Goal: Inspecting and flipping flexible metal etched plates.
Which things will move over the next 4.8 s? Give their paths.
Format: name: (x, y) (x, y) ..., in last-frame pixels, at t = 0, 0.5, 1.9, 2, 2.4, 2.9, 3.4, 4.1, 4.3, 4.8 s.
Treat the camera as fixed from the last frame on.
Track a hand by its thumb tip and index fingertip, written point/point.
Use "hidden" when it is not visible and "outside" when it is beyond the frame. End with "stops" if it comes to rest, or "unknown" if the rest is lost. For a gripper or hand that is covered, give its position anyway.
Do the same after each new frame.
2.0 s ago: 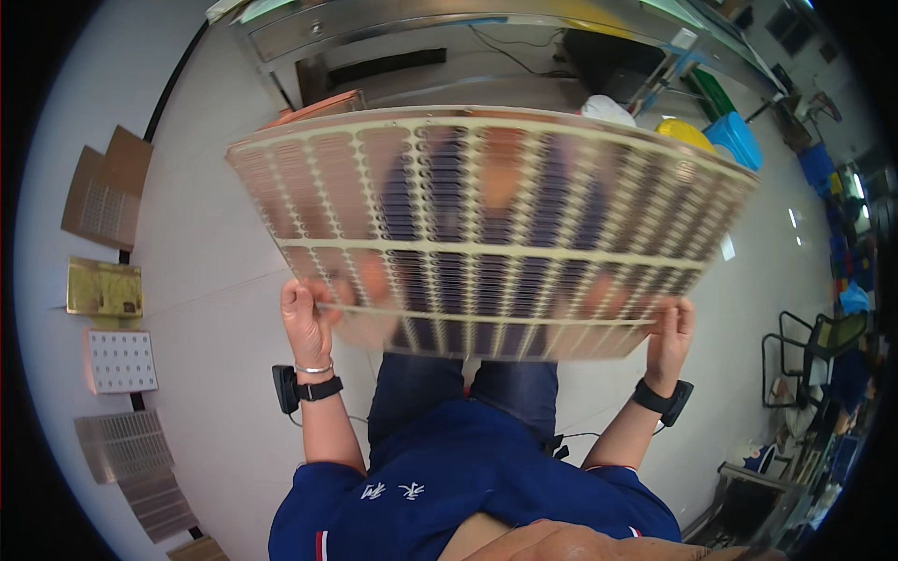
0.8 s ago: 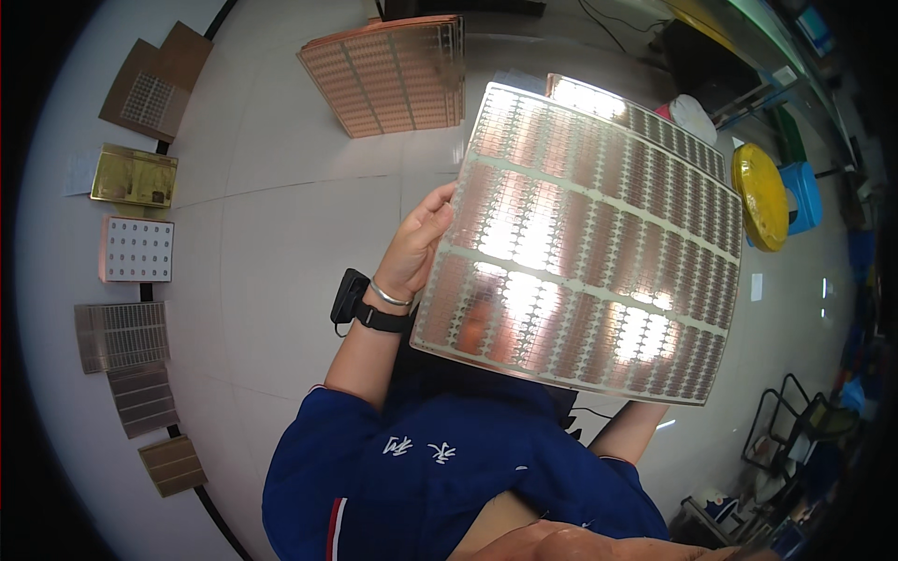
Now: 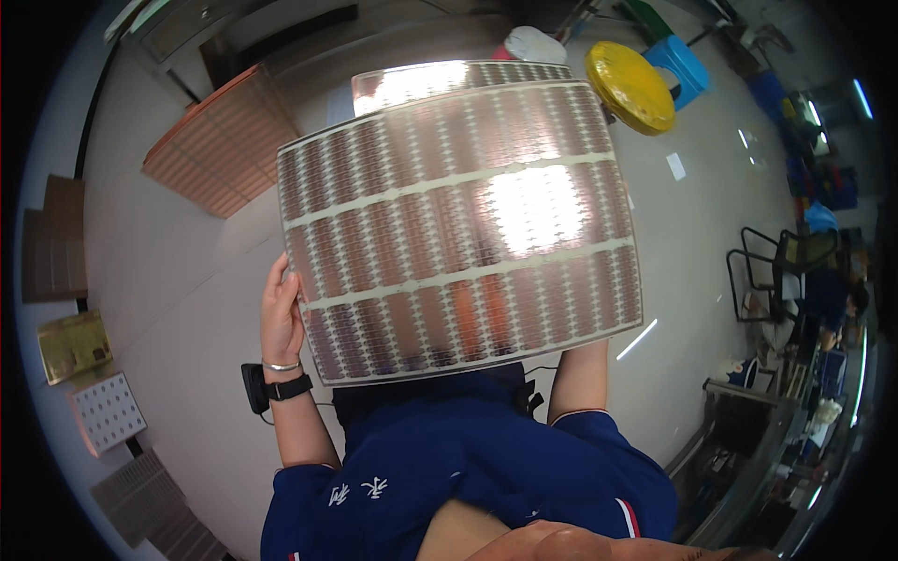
etched copper plate: (460, 229) (463, 226) (430, 200) (430, 184) (445, 230) (445, 221) (428, 245) (264, 247) (270, 254) (221, 169)
left hand: (292, 274)/(293, 250) (292, 276)/(289, 256) (268, 263)/(271, 241) (264, 262)/(264, 241) (280, 263)/(270, 248) (286, 278)/(285, 258) (287, 293)/(304, 285) (257, 321)/(262, 310) (261, 297)/(263, 292) (201, 173)/(204, 154)
right hand: (613, 225)/(594, 200) (622, 222)/(602, 196) (633, 219)/(626, 207) (650, 216)/(643, 200) (664, 198)/(646, 171) (640, 193)/(614, 165) (595, 192)/(559, 166) (524, 183)/(511, 156) (525, 185)/(512, 161) (583, 191)/(580, 170)

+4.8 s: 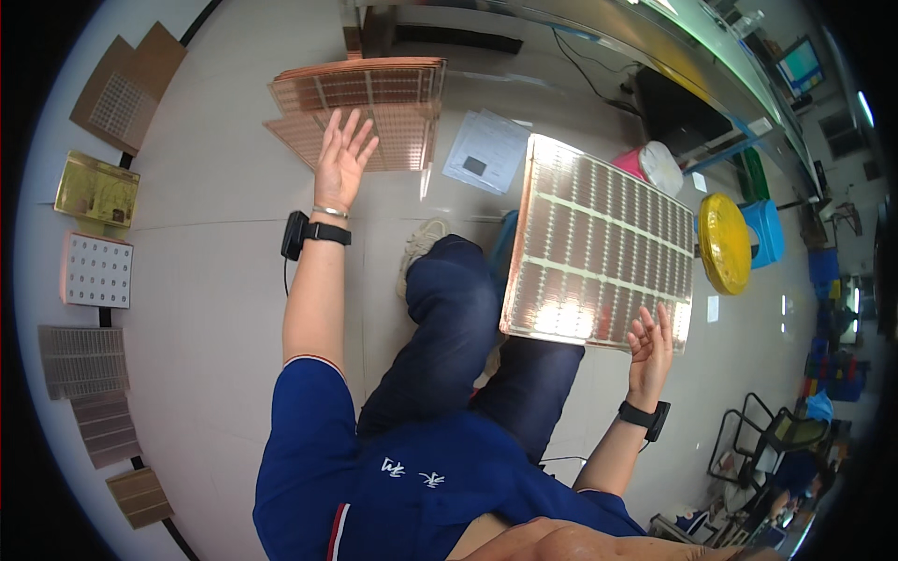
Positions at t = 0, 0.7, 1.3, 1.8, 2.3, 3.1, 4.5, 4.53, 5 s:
etched copper plate: (358, 137) (398, 128) stops
etched copper plate: (606, 245) (606, 255) (553, 291) (553, 295) (565, 296) (565, 289) stops
left hand: (335, 129)/(344, 112) (511, 256)/(515, 243) (422, 291)/(437, 296) (410, 275)/(426, 283) (380, 273)/(396, 277) (370, 272)/(388, 277) (383, 275)/(392, 300) (382, 274)/(391, 299) (370, 266)/(383, 274)
right hand: (659, 326)/(661, 306) (672, 341)/(682, 330) (655, 373)/(646, 372) (660, 370)/(649, 367) (671, 370)/(658, 361) (674, 367)/(662, 359) (677, 364)/(664, 370) (677, 364)/(664, 372) (678, 368)/(672, 363)

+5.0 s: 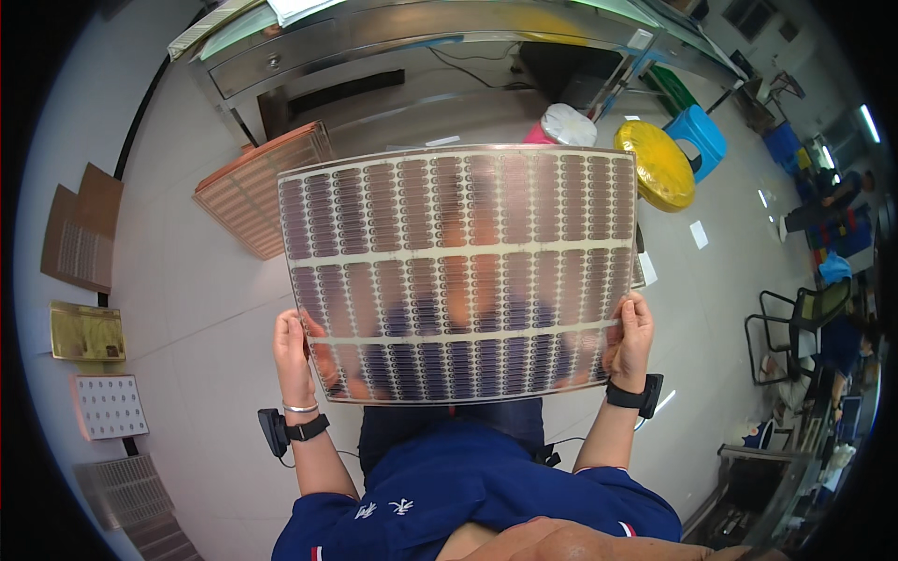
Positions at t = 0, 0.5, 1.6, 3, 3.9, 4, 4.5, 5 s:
etched copper plate: (460, 273) (453, 338) (428, 235) (474, 253) (466, 278) (465, 276) (451, 287) (445, 258)
left hand: (293, 316)/(307, 319) (291, 311)/(286, 296) (364, 327)/(360, 297) (364, 326)/(370, 305) (317, 326)/(325, 328) (312, 327)/(323, 328) (300, 332)/(315, 344) (277, 335)/(288, 326)
right hand: (629, 302)/(620, 300) (657, 274)/(639, 263) (561, 317)/(545, 299) (649, 301)/(642, 287) (626, 301)/(614, 287) (623, 301)/(612, 288) (608, 314)/(600, 294) (648, 294)/(644, 287)

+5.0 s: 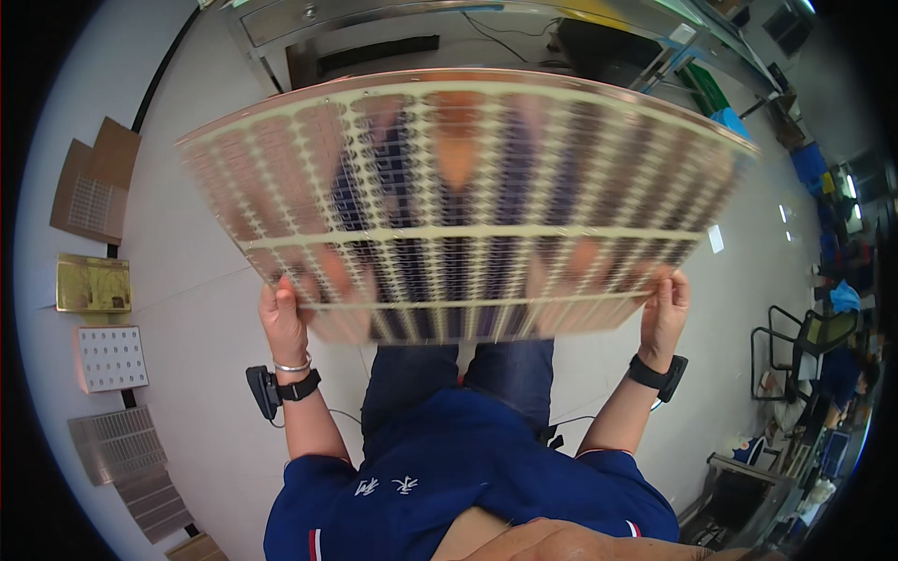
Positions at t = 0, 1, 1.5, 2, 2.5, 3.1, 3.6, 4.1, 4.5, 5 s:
etched copper plate: (463, 217) (519, 294) (506, 279) (470, 288) (325, 252) (321, 228) (297, 145) stops
etched copper plate: (634, 202) (634, 202) (634, 202) (634, 202) (634, 202) (634, 202) (634, 202) (551, 200) (537, 199) (495, 258)
left hand: (281, 286)/(295, 278) (349, 279)/(340, 249) (337, 288)/(333, 270) (320, 314)/(338, 308) (290, 327)/(297, 316) (297, 246)/(298, 243) (372, 188)/(385, 180) (441, 234)/(449, 226) (437, 233)/(442, 228) (367, 283)/(379, 290)
right hand: (665, 279)/(662, 272) (658, 267)/(647, 248) (640, 276)/(628, 256) (585, 271)/(572, 254) (566, 241)/(558, 214) (593, 261)/(591, 238) (646, 267)/(654, 250) (657, 265)/(664, 252) (646, 279)/(653, 264) (637, 300)/(629, 296)

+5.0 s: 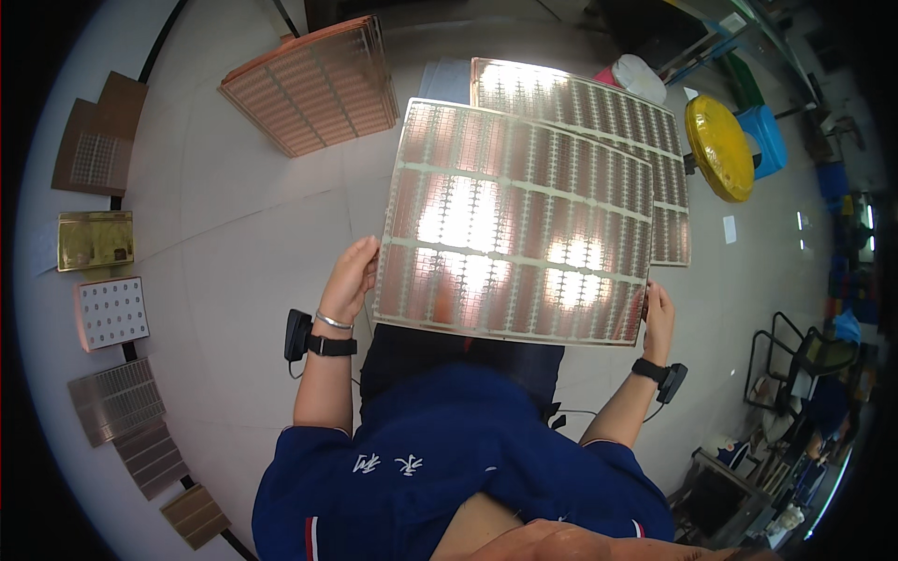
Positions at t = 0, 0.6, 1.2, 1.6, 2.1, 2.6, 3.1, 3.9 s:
etched copper plate: (516, 224) (526, 227) (516, 215) (505, 207) (509, 202) (503, 160) (528, 255) (509, 191)
left hand: (374, 238)/(386, 246) (351, 228)/(362, 234) (325, 228)/(336, 237) (314, 231)/(328, 242) (322, 231)/(332, 239) (316, 231)/(325, 238) (353, 223)/(357, 197) (376, 222)/(414, 200)
right hand: (654, 286)/(646, 280) (661, 286)/(650, 277) (657, 289)/(646, 279) (657, 287)/(646, 292) (662, 280)/(655, 290) (691, 278)/(696, 260) (696, 255)/(683, 231) (658, 269)/(652, 249)

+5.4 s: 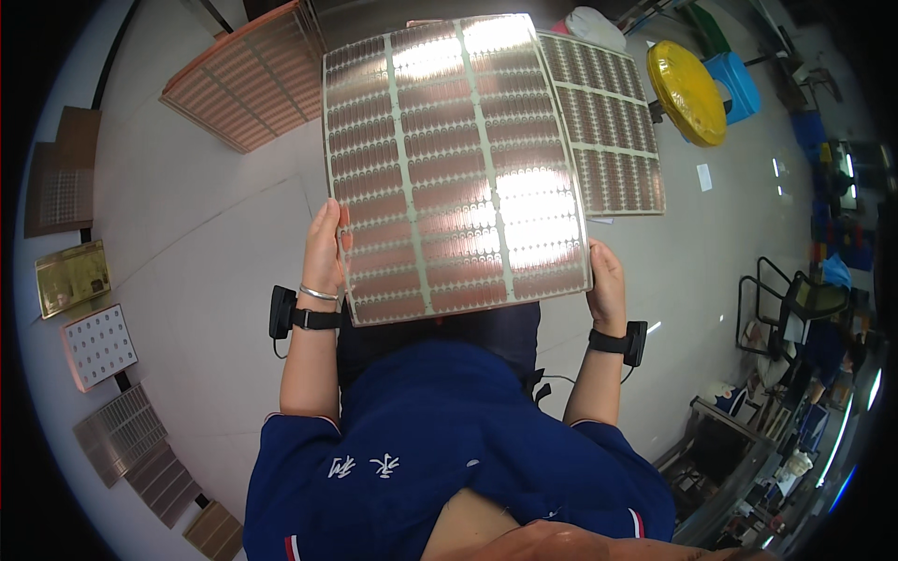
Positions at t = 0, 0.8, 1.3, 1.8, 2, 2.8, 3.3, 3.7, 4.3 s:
etched copper plate: (452, 168) (493, 159) (511, 115) (493, 173) (482, 175) (478, 177) (463, 183) (474, 148) (483, 214)
left hand: (332, 199)/(345, 214) (326, 191)/(359, 193) (367, 221)/(383, 199) (315, 224)/(324, 213) (299, 223)/(309, 217) (281, 225)/(296, 223) (269, 224)/(286, 231) (224, 230)/(238, 222) (285, 224)/(279, 187)
right hand: (597, 246)/(577, 239) (624, 227)/(612, 223) (615, 235)/(607, 207) (689, 249)/(683, 216) (675, 240)/(670, 211) (650, 230)/(645, 206) (635, 238)/(629, 219) (670, 241)/(678, 221) (675, 222)/(660, 205)

